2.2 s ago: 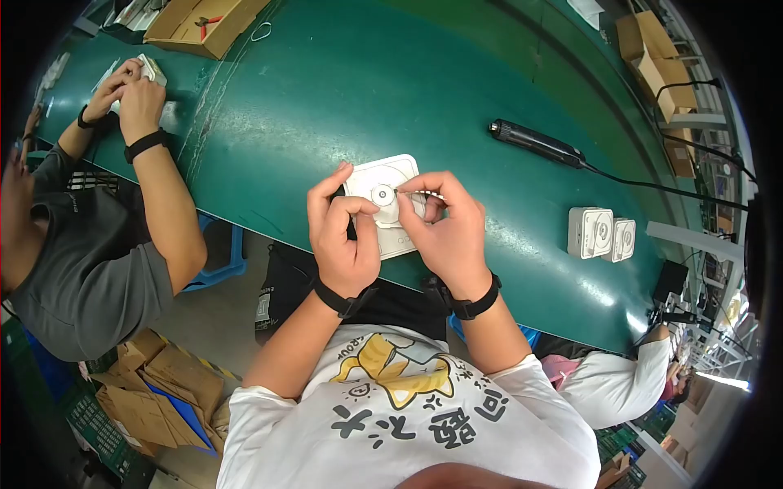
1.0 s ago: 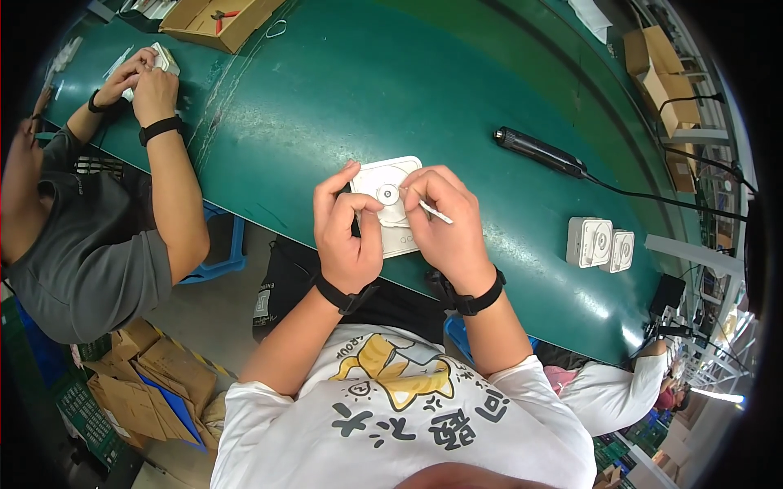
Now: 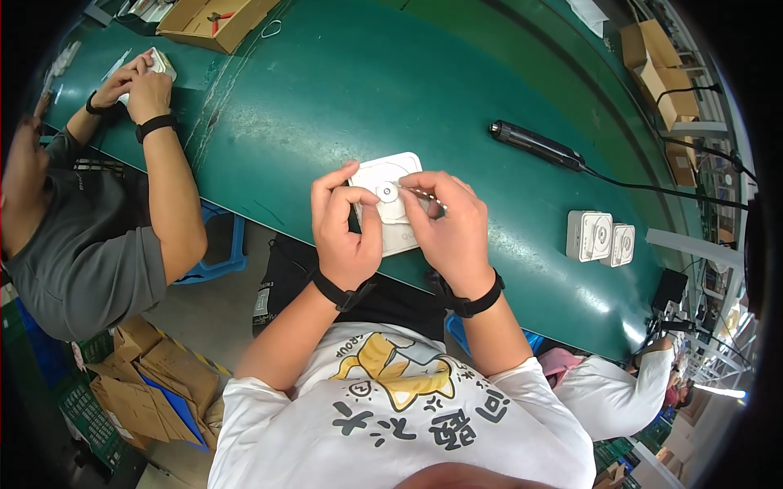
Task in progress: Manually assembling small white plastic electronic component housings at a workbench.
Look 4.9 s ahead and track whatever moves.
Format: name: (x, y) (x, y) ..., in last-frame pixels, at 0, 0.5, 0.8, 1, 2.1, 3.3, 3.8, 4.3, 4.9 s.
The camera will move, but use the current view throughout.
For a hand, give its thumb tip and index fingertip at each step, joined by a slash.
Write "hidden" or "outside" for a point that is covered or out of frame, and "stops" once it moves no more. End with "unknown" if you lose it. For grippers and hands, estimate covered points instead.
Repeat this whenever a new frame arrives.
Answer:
white square plastic housing: (389, 203) (405, 216) stops
left hand: (366, 202)/(373, 200) (387, 200)/(388, 186) (397, 202)/(401, 186) (397, 202)/(399, 186) unknown
right hand: (406, 196)/(407, 185) (426, 209)/(418, 196) (423, 211)/(417, 200) (425, 210)/(423, 200) (425, 205)/(429, 195) (422, 202)/(425, 186) (422, 201)/(427, 188) (422, 201)/(432, 190) (420, 201)/(427, 179)

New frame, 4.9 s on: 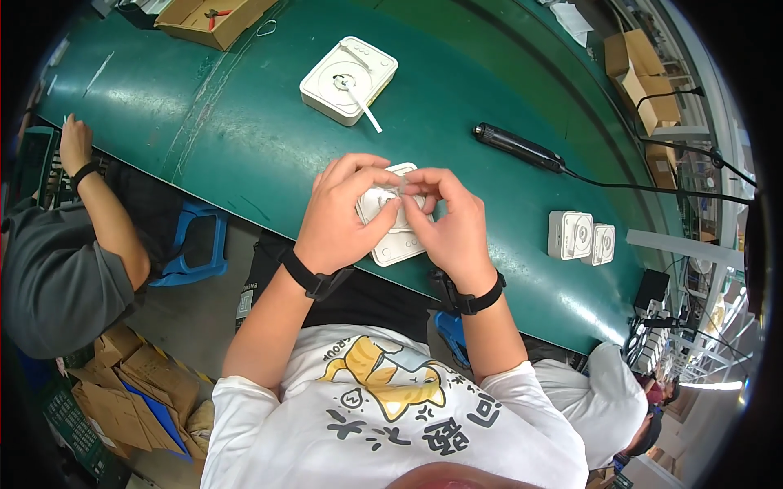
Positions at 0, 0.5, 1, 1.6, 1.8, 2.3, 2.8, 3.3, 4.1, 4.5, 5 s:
white square plastic housing: (393, 214) (392, 214) (388, 215) (390, 215) (388, 217) (386, 220) (387, 220) (386, 221) (362, 215) (362, 217) (369, 216)
left hand: (391, 201)/(393, 185) (374, 197)/(371, 190) (376, 230)/(370, 211) (395, 258)/(384, 195) (386, 262)/(380, 196) (384, 269)/(380, 197) (379, 263)/(382, 220) (376, 267)/(383, 219) (354, 218)/(366, 181) (363, 216)/(359, 204) (362, 222)/(361, 215)
right hand: (405, 200)/(411, 178) (405, 201)/(399, 185) (408, 217)/(387, 196) (396, 223)/(393, 206) (383, 225)/(400, 222) (403, 229)/(406, 223) (404, 219)/(408, 210) (399, 219)/(404, 210) (380, 217)/(390, 201) (377, 221)/(382, 213) (383, 209)/(386, 186)

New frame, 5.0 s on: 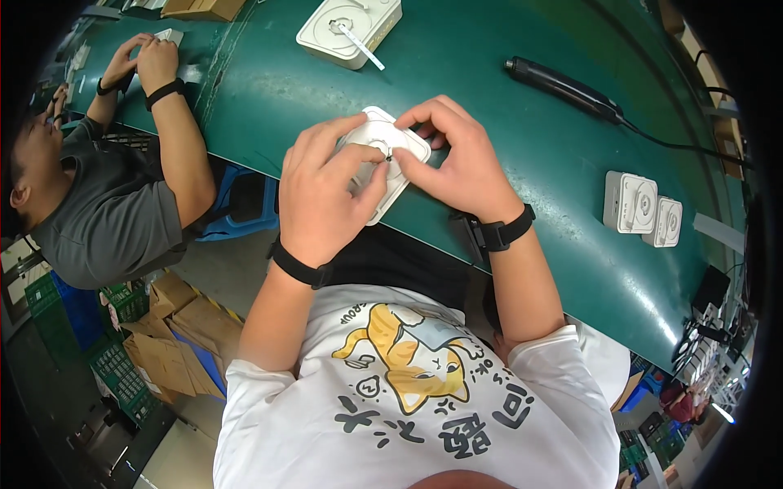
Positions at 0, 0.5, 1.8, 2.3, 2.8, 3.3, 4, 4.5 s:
white square plastic housing: (382, 163) (383, 156) (382, 155) (386, 155) (393, 151) (395, 155) (406, 145) (577, 178)
left hand: (375, 169)/(371, 161) (374, 165)/(373, 159) (388, 162)/(386, 125) (390, 163)/(390, 127) (400, 165)/(394, 127) (399, 163)/(397, 130) (384, 170)/(381, 139) (375, 173)/(387, 150)
right hand: (398, 154)/(401, 129) (403, 146)/(406, 128) (400, 159)/(412, 149) (407, 161)/(418, 152) (416, 157)/(428, 146) (415, 156)/(441, 147) (392, 201)/(402, 163) (523, 199)/(551, 181)

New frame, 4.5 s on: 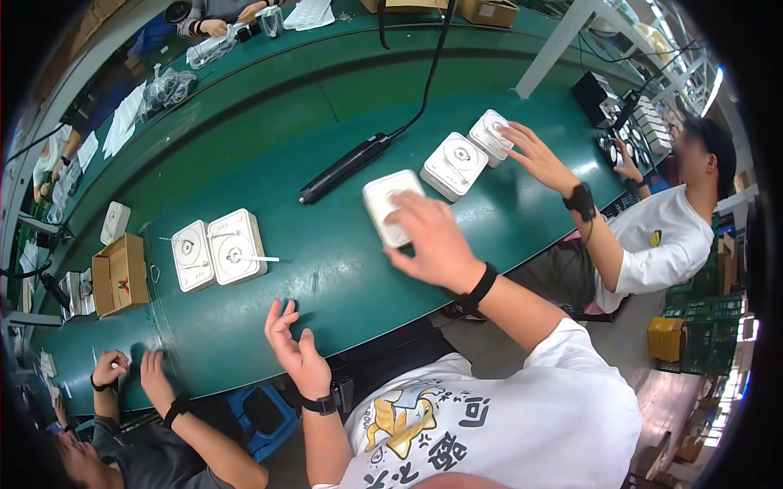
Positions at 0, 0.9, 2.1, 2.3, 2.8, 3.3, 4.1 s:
white square plastic housing: (396, 208) (438, 173) stops
white square plastic housing: (236, 246) (251, 240) (340, 286) (340, 287) (340, 288) (339, 288) (333, 288)
left hand: (303, 332)/(294, 315) (331, 326)/(328, 320) (310, 320)/(286, 300) (313, 316)/(292, 290) (311, 317)/(294, 289) unknown
right hand: (389, 256)/(388, 228) (246, 250)/(241, 224) (322, 279)/(320, 275) (327, 281)/(326, 275) (325, 286)/(326, 280) (320, 284)/(321, 275) (318, 285)/(317, 273)

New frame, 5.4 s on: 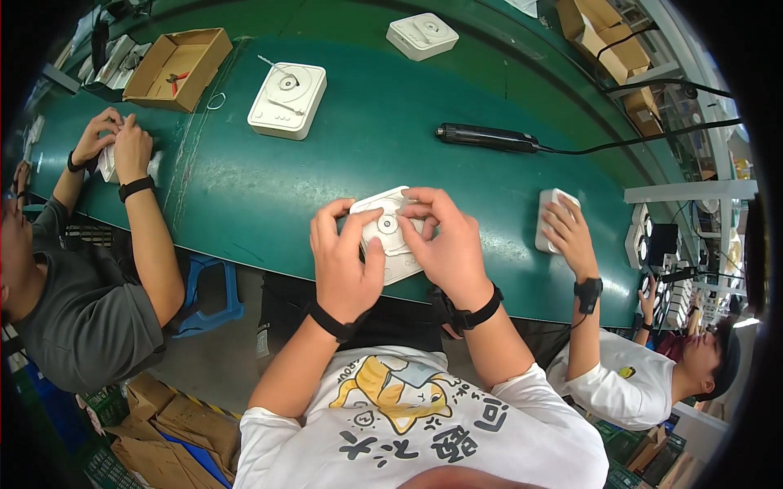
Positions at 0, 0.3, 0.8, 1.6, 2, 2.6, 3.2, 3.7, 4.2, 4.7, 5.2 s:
white square plastic housing: (389, 235) (391, 235) (385, 237) (386, 236) (390, 238) (390, 238) (386, 236) (364, 233) (364, 228) (367, 217) (488, 202)
left hand: (379, 240)/(376, 211) (388, 218)/(386, 205) (369, 246)/(363, 237) (394, 280)/(378, 221) (393, 282)/(386, 234) (388, 283)/(386, 239) (382, 278)/(387, 232) (361, 264)/(365, 229) (361, 236)/(362, 234) (367, 218)/(367, 198) (370, 230)/(373, 205)
right hand: (402, 222)/(407, 199) (404, 223)/(402, 198) (408, 231)/(388, 220) (393, 245)/(402, 237) (409, 235)/(412, 226) (403, 231)/(404, 221) (398, 232)/(400, 223) (389, 224)/(404, 214) (389, 225)/(406, 218) (397, 224)/(407, 211) (470, 248)/(466, 223)

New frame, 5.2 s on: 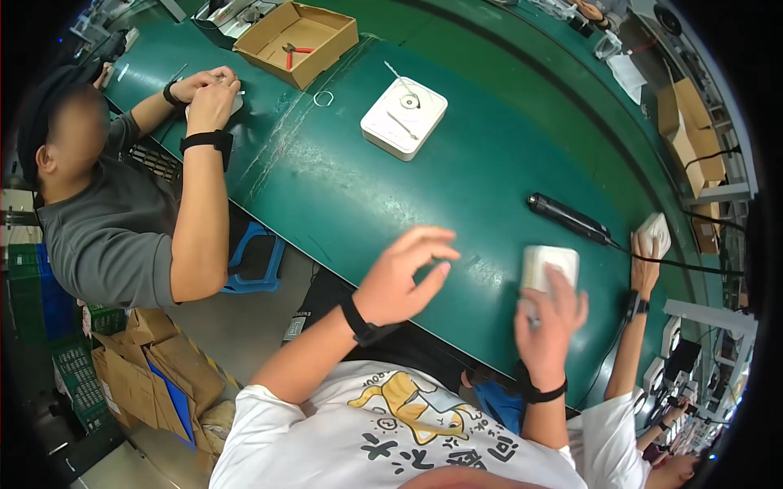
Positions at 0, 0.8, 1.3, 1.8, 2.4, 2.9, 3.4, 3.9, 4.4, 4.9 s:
white square plastic housing: (549, 276) (611, 295) stops
white square plastic housing: (404, 117) (432, 168) (480, 186) (478, 178) (456, 188) (452, 184) (463, 184) (454, 184) stops
left hand: (442, 270)/(453, 248) (431, 178)/(420, 154) (475, 156)/(472, 140) (465, 152)/(465, 92) (450, 153)/(465, 131) (450, 150)/(459, 129) (467, 149)/(471, 131) (452, 154)/(458, 139) (449, 148)/(453, 136) (451, 147)/(455, 136)
right hand: (519, 313)/(524, 291) (464, 172)/(465, 146) (485, 156)/(490, 145) (499, 166)/(507, 164) (473, 178)/(485, 177) (466, 172)/(476, 168) (475, 177)/(482, 170) (468, 183)/(476, 175) (463, 176)/(470, 167) (467, 173)/(474, 165)

